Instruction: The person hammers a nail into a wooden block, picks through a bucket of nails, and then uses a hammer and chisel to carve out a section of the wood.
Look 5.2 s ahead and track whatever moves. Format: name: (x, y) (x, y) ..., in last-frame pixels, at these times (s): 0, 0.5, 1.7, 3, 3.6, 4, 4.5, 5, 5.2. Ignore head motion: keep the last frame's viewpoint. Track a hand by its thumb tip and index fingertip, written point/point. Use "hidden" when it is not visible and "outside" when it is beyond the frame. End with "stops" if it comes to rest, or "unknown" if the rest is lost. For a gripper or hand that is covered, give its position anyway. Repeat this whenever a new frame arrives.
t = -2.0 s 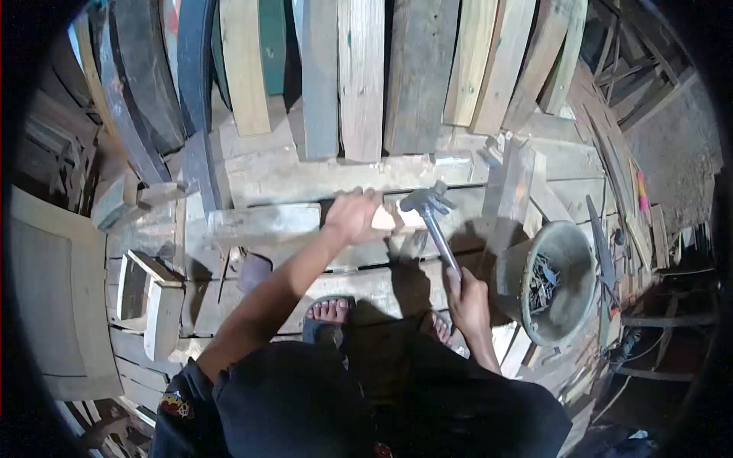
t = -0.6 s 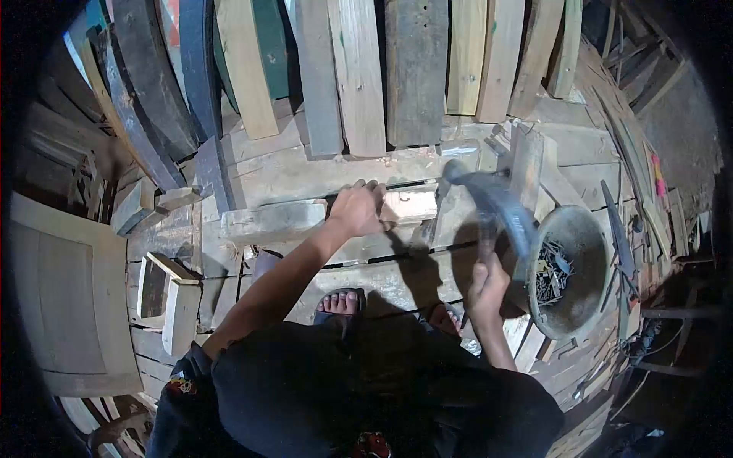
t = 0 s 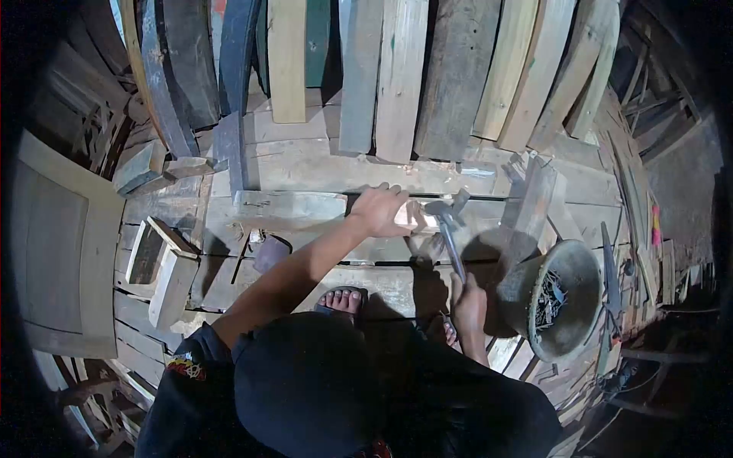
claw hammer: (448, 238) (467, 247) (440, 238) (490, 226) (449, 238) (564, 200) (474, 237) (454, 237) (455, 234)
right hand: (459, 276)/(463, 284) (465, 274)/(466, 278) (451, 267)/(454, 276) (490, 266)/(485, 280) (454, 269)/(457, 282) (543, 253)/(531, 267) (475, 272)/(473, 281) (461, 273)/(461, 287) (467, 266)/(470, 276)

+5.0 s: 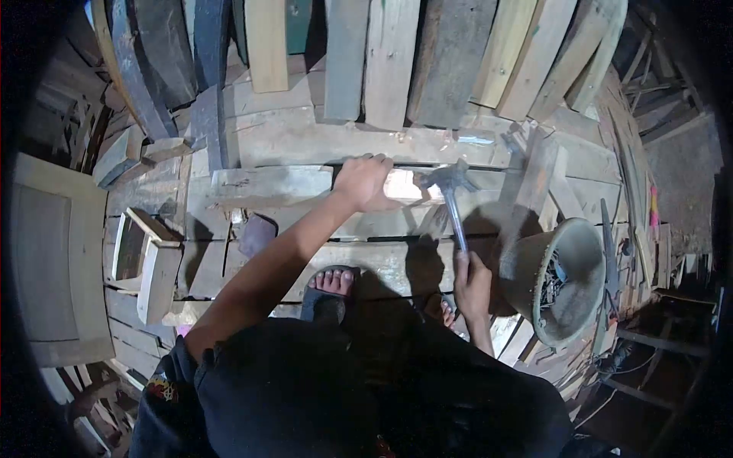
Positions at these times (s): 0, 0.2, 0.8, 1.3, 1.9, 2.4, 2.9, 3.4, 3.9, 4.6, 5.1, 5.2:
claw hammer: (454, 212) (463, 208) (474, 217) (483, 211) (552, 205) (486, 224) (503, 228) stops
wooden beam with pale nailed block: (332, 187) (333, 186) (332, 186) (334, 185) (336, 186) (335, 185) (347, 187) (352, 177) (352, 169) (347, 159) (339, 163) (341, 168)
wooden-handled chisel: (440, 214) (440, 214) (440, 214) (440, 214) (440, 214) (440, 214) (440, 214) (440, 214) (440, 214) (440, 214) (452, 204) (461, 206)
left hand: (397, 204)/(384, 170) (399, 202)/(385, 169) (399, 202)/(384, 173) (398, 203)/(385, 173) (396, 204)/(382, 171) (397, 203)/(388, 171) (398, 202)/(399, 169) (401, 192)/(392, 161) (413, 174)/(408, 145) (404, 174)/(410, 131) (394, 187)/(384, 135) (397, 193)/(389, 143)
right hand: (462, 252)/(462, 266) (469, 245)/(472, 255) (461, 253)/(459, 260) (469, 253)/(463, 269) (507, 243)/(495, 248) (466, 258)/(458, 272) (474, 253)/(474, 256) (466, 272)/(485, 264) (451, 273)/(463, 261) (413, 245)/(425, 224) (435, 242)/(455, 217) (450, 240)/(465, 220)

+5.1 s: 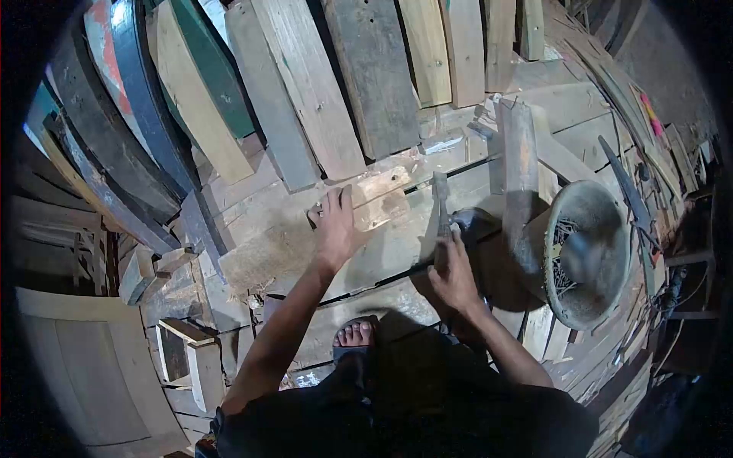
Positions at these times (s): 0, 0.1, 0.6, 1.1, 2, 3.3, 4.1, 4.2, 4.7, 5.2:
wooden beam with pale nailed block: (315, 230) (317, 235) (323, 249) (325, 258) (331, 272) (331, 272) (332, 243) (333, 245) (334, 244) (339, 245)
wooden-handled chisel: (442, 221) (451, 219) (467, 243) (472, 249) (496, 277) (456, 248) (472, 260) (473, 265) (482, 264) (480, 287)
left hand: (375, 231)/(345, 187) (379, 236)/(350, 194) (364, 256)/(343, 214) (346, 276)/(326, 236) (322, 294)/(305, 261) (324, 291)/(307, 257) (332, 232)/(325, 217) (335, 232)/(326, 219) (332, 229)/(325, 221) (345, 238)/(327, 234)
right hand: (433, 268)/(443, 238) (445, 263)/(454, 236) (473, 256)/(488, 231) (470, 259)/(487, 244) (505, 266)/(522, 236) (483, 244)/(477, 226) (500, 247)/(489, 234) (504, 254)/(490, 241) (546, 254)/(507, 241) (494, 292)/(496, 272)

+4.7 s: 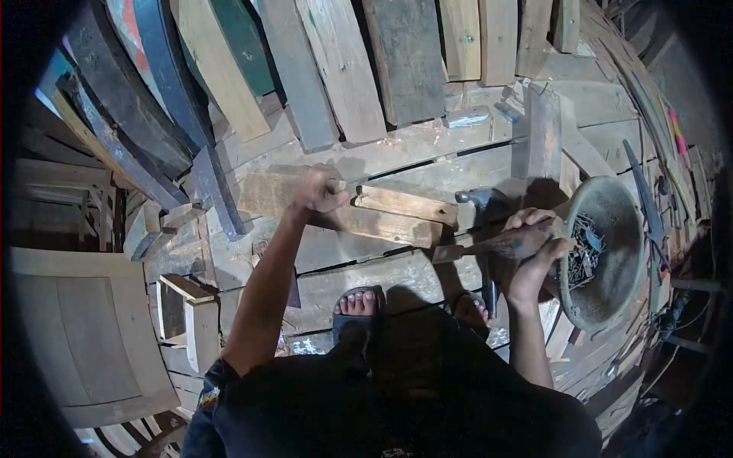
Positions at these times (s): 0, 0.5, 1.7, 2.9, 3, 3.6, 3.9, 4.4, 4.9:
wooden beam with pale nailed block: (346, 207) (350, 209) (336, 246) (335, 246) (334, 246) (331, 212) (341, 195) stops
wooden-handled chisel: (497, 245) (496, 267) (513, 278) (510, 228) (532, 234) (493, 279) (494, 282) (483, 310) (465, 313)
left hand: (345, 192)/(339, 183) (358, 202)/(340, 196) (332, 259)/(328, 227) (330, 258)/(322, 226) (331, 260)/(321, 225) (324, 214)/(328, 192) (319, 197)/(328, 159) (303, 155)/(289, 154) (338, 203)/(333, 154)
right hand: (567, 242)/(527, 223) (509, 275)/(511, 254) (571, 269)/(570, 252) (610, 244)/(580, 199) (650, 268)/(619, 214) (581, 300)/(542, 262) (569, 311)/(548, 270) (515, 335)/(538, 324) (492, 343)/(499, 327)

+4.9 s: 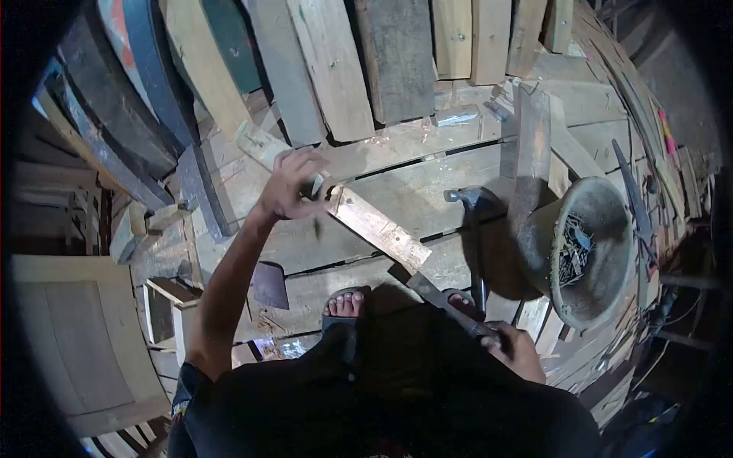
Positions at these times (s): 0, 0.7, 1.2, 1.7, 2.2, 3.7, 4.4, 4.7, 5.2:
wooden beam with pale nailed block: (331, 197) (314, 181) (316, 180) (320, 182) (320, 182) (309, 183) (318, 212) stops
wooden-handled chisel: (456, 313) (493, 277) (643, 299) (622, 297) hidden hidden (648, 231) (399, 191) (367, 204)
bucket of nails: (581, 252) (581, 252) (581, 252) (581, 255) (613, 358) hidden hidden hidden hidden
short blue-gray wood block: (202, 192) (202, 192) (202, 192) (202, 192) (202, 192) (202, 192) (202, 192) (191, 192) (201, 210)
left hand: (326, 203)/(321, 154) (305, 200)/(297, 156) (323, 215)/(319, 143) (587, 253)/(559, 214) (600, 347)/(607, 289) (298, 195)/(308, 151) (231, 189)/(214, 179) (219, 218)/(204, 213) (208, 264)/(194, 248)
right hand: (484, 343)/(490, 326) (489, 333)/(501, 308) (623, 300)/(620, 294) (614, 308)/(603, 302) (621, 401)/(613, 388) (441, 292)/(453, 271) (620, 288)/(633, 273) (421, 239)/(434, 206) (403, 234)/(402, 205)

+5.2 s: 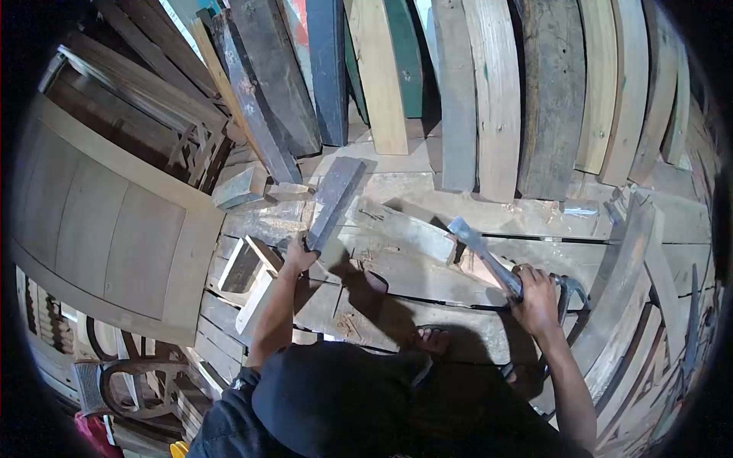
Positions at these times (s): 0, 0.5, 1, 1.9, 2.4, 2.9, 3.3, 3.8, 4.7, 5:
wooden beam with pale nailed block: (454, 252) (449, 247) (440, 232) (422, 222) (434, 220) (437, 223) (438, 223) (450, 219) stops
wooden-handled chisel: (493, 262) (499, 252) (487, 229) (457, 223) (504, 187) (547, 254) (533, 244) (543, 245) (554, 244) (553, 241)
short blue-gray wood block: (333, 203) (329, 198) (328, 196) (332, 200) (377, 200) stops
left hand: (318, 251)/(309, 232) (324, 235)/(308, 226) (323, 233)/(308, 226) (329, 232)/(308, 217) (425, 199)/(419, 158) (470, 255)/(468, 210) (466, 262)/(465, 202) (513, 176)/(513, 155) (577, 264)/(575, 205) (587, 252)/(589, 231)
right hand: (511, 298)/(520, 273) (506, 294)/(519, 273) (500, 270)/(511, 246) (486, 255)/(489, 228) (508, 234)/(526, 213) (568, 278)/(580, 256) (548, 263)/(558, 243) (564, 264)/(574, 246) (606, 207)/(608, 194) (654, 233)/(651, 232)

